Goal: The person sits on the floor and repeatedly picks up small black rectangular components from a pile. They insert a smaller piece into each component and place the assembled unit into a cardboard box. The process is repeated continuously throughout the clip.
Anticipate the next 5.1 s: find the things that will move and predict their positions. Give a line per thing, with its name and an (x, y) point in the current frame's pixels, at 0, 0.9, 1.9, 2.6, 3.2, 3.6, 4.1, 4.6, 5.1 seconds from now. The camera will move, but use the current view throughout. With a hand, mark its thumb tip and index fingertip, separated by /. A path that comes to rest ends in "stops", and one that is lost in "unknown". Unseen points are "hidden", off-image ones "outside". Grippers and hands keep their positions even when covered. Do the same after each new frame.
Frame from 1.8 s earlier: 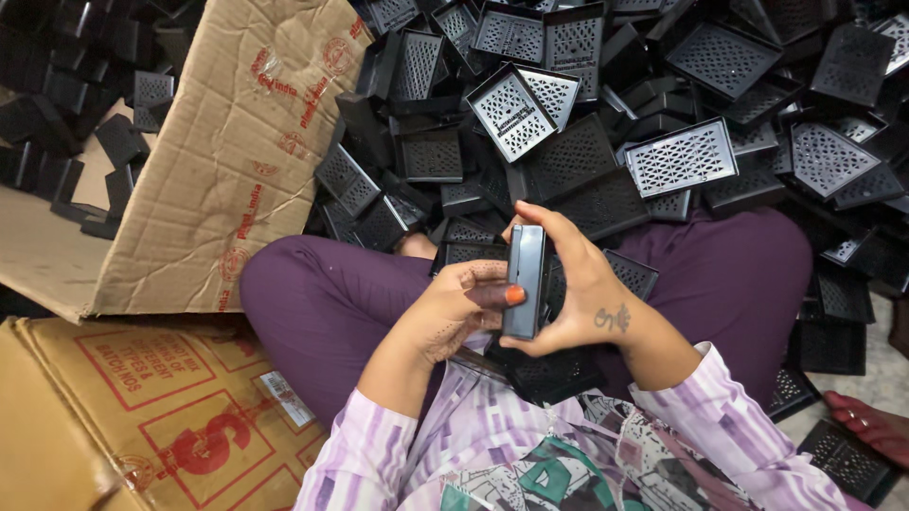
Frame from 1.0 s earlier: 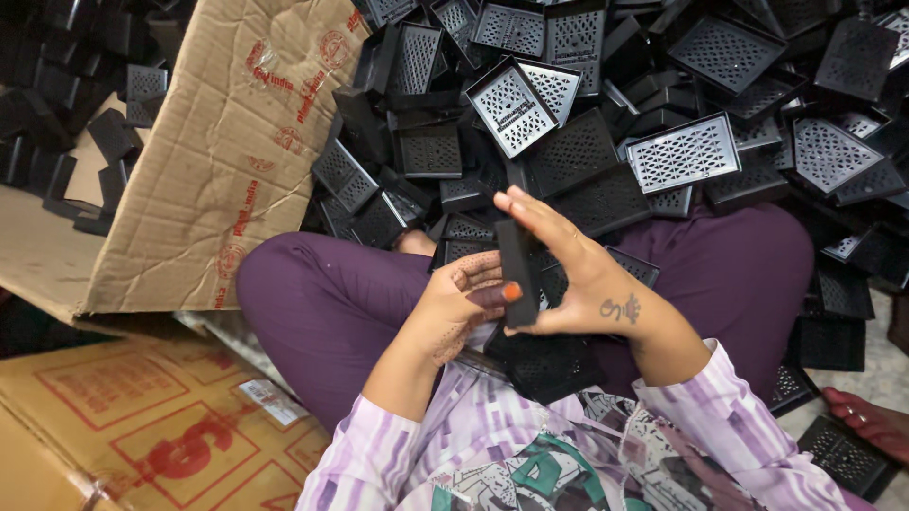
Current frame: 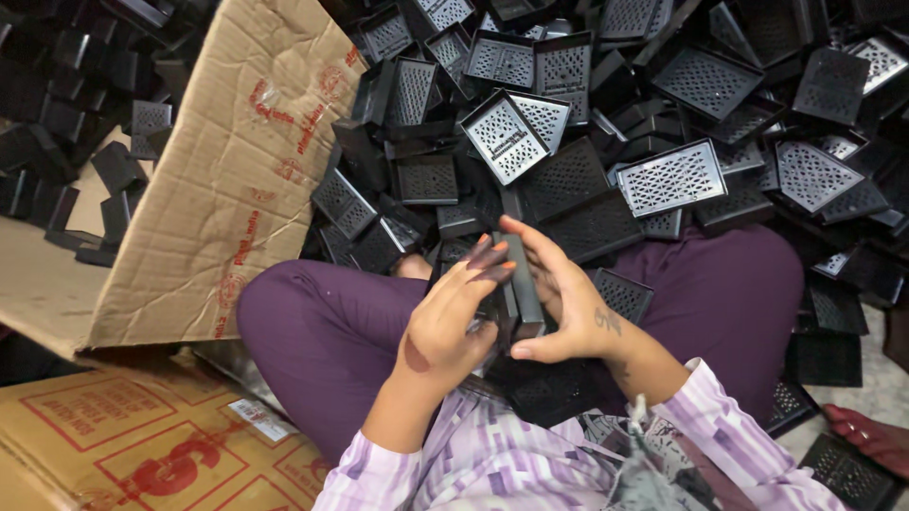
black perforated plastic case half: (504, 295) (526, 261) (469, 297) (119, 188) hidden hidden hidden hidden hidden
black perforated plastic case half: (523, 284) (540, 269) (479, 288) (126, 190) hidden hidden hidden hidden hidden
black perforated plastic case half: hidden hidden hidden hidden (505, 185) (524, 237) (500, 239) (473, 239) (461, 266)
black perforated plastic case half: hidden hidden hidden hidden hidden (501, 208) (494, 254) (466, 242) (448, 251)
left hand: (485, 319)/(504, 269) (524, 329)/(495, 270) (449, 312)/(444, 283) (162, 228)/(92, 213) (236, 221)/(140, 208) (519, 272)/(500, 181) (473, 217)/(512, 210) (451, 210)/(470, 193) (419, 200)/(464, 191)
right hand: (522, 352)/(512, 223) (515, 319)/(542, 215) (524, 318)/(543, 288) (515, 251)/(522, 233) (519, 217)/(523, 186) (536, 240)/(547, 211) (508, 238)/(517, 217) (469, 282)/(482, 235) (454, 320)/(467, 238)

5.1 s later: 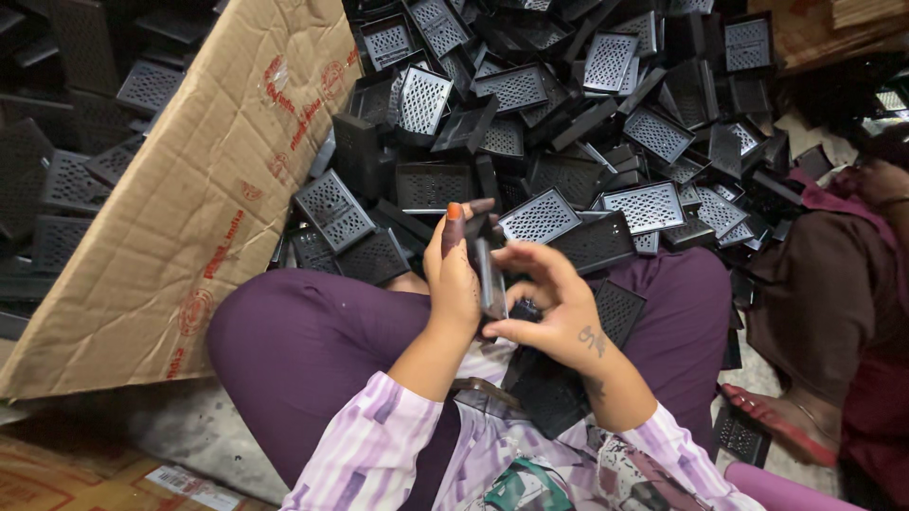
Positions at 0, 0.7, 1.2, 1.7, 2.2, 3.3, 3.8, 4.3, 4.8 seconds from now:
black perforated plastic case half: (493, 277) (495, 266) (487, 261) (496, 258) (501, 261) hidden hidden hidden hidden
left hand: (449, 210)/(484, 206) (490, 238)/(494, 204) (462, 218)/(473, 210) (494, 235)/(480, 223) (508, 246)/(491, 226) (142, 132)/(46, 105) (221, 165)/(167, 146) (461, 251)/(487, 225) (500, 275)/(468, 203)
right hand: (492, 331)/(508, 248) (489, 317)/(506, 248) (502, 316)/(519, 262) (518, 296)/(530, 261) (507, 302)/(540, 293) (518, 264)/(533, 208) (549, 259)/(539, 231) (553, 253)/(555, 211) (561, 249)/(586, 203)

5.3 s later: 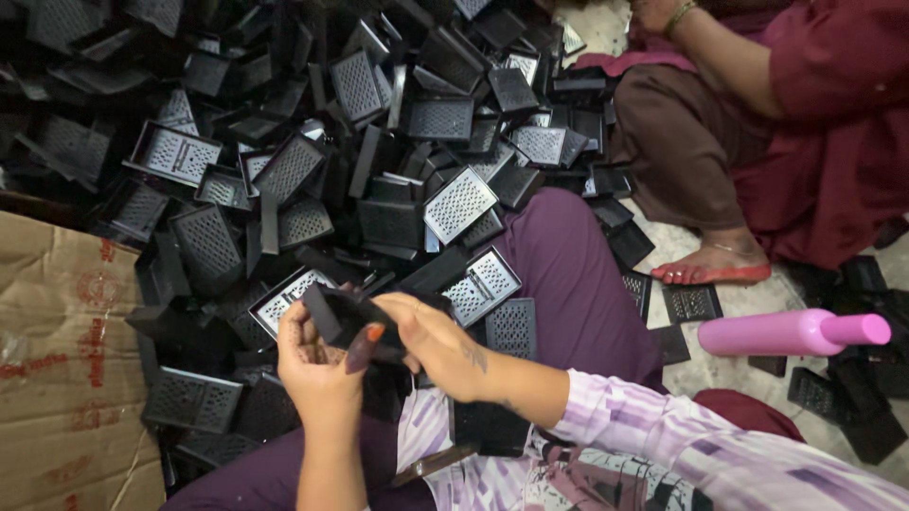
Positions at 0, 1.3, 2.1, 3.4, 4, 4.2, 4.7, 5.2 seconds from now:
black perforated plastic case half: (381, 321) (360, 322) (387, 308) (387, 348) (427, 350) (430, 356) (444, 355) (436, 372)
black perforated plastic case half: (332, 315) (337, 324) (374, 314) (379, 355) (422, 358) (425, 363) (438, 363) (432, 380)
left hand: (375, 330)/(321, 294) (376, 358)/(329, 305) (422, 350)/(354, 284) (406, 364)/(348, 295) (463, 381)/(382, 318) (465, 385)/(383, 323) (480, 393)/(406, 321) (498, 402)/(395, 328)
right hand: (405, 309)/(363, 307) (388, 370)/(367, 299) (414, 355)/(395, 285) (409, 358)/(376, 331) (441, 348)/(379, 336) (445, 355)/(385, 341) (462, 356)/(404, 350) (452, 382)/(392, 357)

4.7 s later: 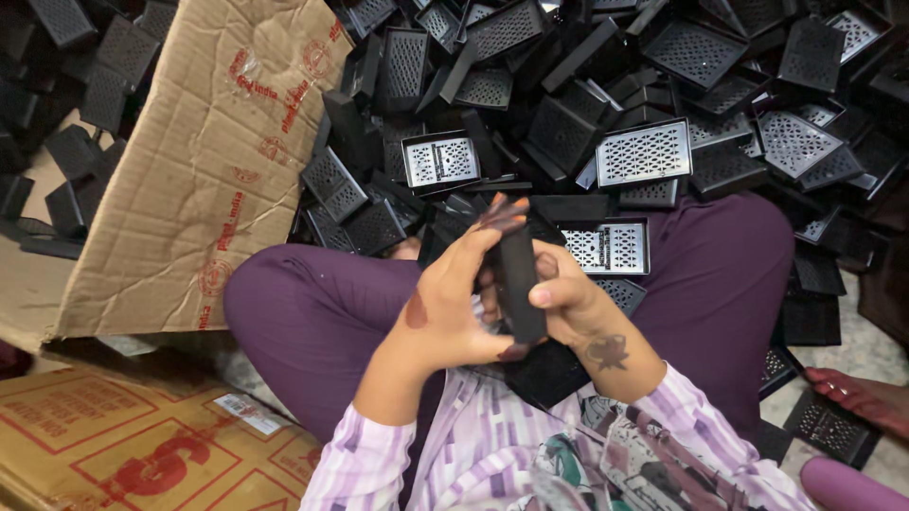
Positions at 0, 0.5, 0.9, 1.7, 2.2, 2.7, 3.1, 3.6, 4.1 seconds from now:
black perforated plastic case half: (521, 281) (505, 291) (506, 293) (512, 291) (543, 254) (518, 255) (518, 262) (531, 269) (519, 313)
black perforated plastic case half: (511, 284) (497, 294) (498, 296) (503, 294) (542, 241) (511, 251) (511, 260) (522, 265) (505, 312)
left hand: (530, 335)/(509, 227) (540, 354)/(495, 225) (510, 347)/(483, 222) (529, 344)/(477, 220) (502, 299)/(492, 255) (512, 286)/(484, 256) (510, 296)/(487, 268) (541, 302)/(504, 263) (519, 357)/(511, 255)
right hand: (537, 294)/(491, 255) (513, 309)/(478, 254) (516, 306)/(479, 255) (519, 301)/(487, 245) (510, 291)/(523, 253) (525, 269)/(542, 188) (536, 270)/(531, 208) (543, 279)/(539, 197) (536, 318)/(495, 228)

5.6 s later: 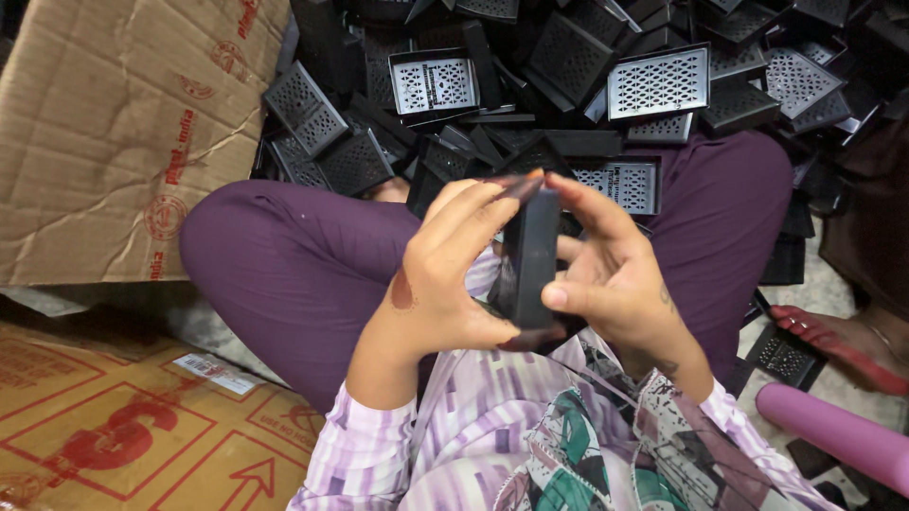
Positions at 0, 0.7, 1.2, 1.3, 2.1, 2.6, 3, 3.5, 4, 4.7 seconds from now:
black perforated plastic case half: (537, 258) (549, 199) hidden hidden hidden hidden hidden hidden hidden hidden
black perforated plastic case half: (518, 258) (546, 207) hidden hidden hidden hidden hidden hidden hidden hidden
black perforated plastic case half: hidden hidden hidden hidden (535, 155) (477, 137) (497, 116) (526, 192) (529, 185) (529, 220)
black perforated plastic case half: hidden hidden (513, 191) (513, 194) (560, 230) (575, 161) (497, 195) (538, 189) (548, 193) (546, 214)
left hand: (550, 318)/(513, 201) (468, 225)/(474, 161) unknown
right hand: (552, 291)/(560, 177) (583, 221)/(611, 172) (546, 246)/(538, 205) (547, 240)/(540, 209) (553, 226)/(555, 195) (597, 178)/(592, 153) (494, 259)/(508, 236) (512, 256)/(566, 156) (525, 254)/(583, 129) (528, 258)/(572, 143)

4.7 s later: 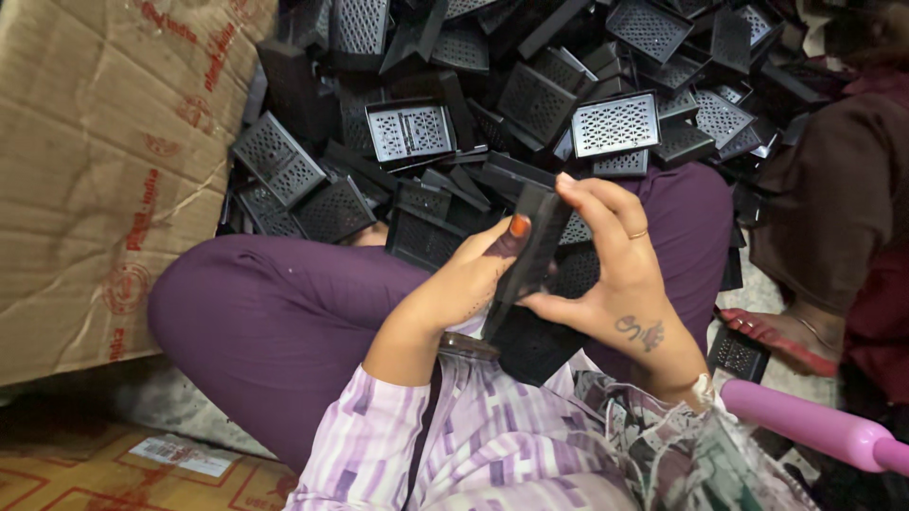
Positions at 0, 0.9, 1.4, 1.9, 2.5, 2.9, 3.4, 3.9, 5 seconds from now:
black perforated plastic case half: (520, 255) (542, 220) hidden hidden hidden hidden hidden hidden hidden
black perforated plastic case half: (535, 248) (544, 206) hidden hidden hidden hidden hidden hidden hidden
black perforated plastic case half: hidden hidden (556, 238) (541, 246) (510, 245) (434, 184) (475, 212) (471, 218) (492, 211)
black perforated plastic case half: hidden hidden (569, 284) (569, 284) (557, 252) (534, 176) (510, 221) (497, 180) (507, 213)
left hand: (529, 242)/(549, 222) (514, 239)/(507, 206) unknown
right hand: (524, 292)/(564, 186) (574, 233)/(589, 202) (587, 272)/(596, 220) (570, 279)/(575, 243) (555, 214)/(547, 131) (557, 173)/(557, 147) (529, 194)/(520, 169) (530, 195)/(527, 159) (516, 237)/(527, 150)

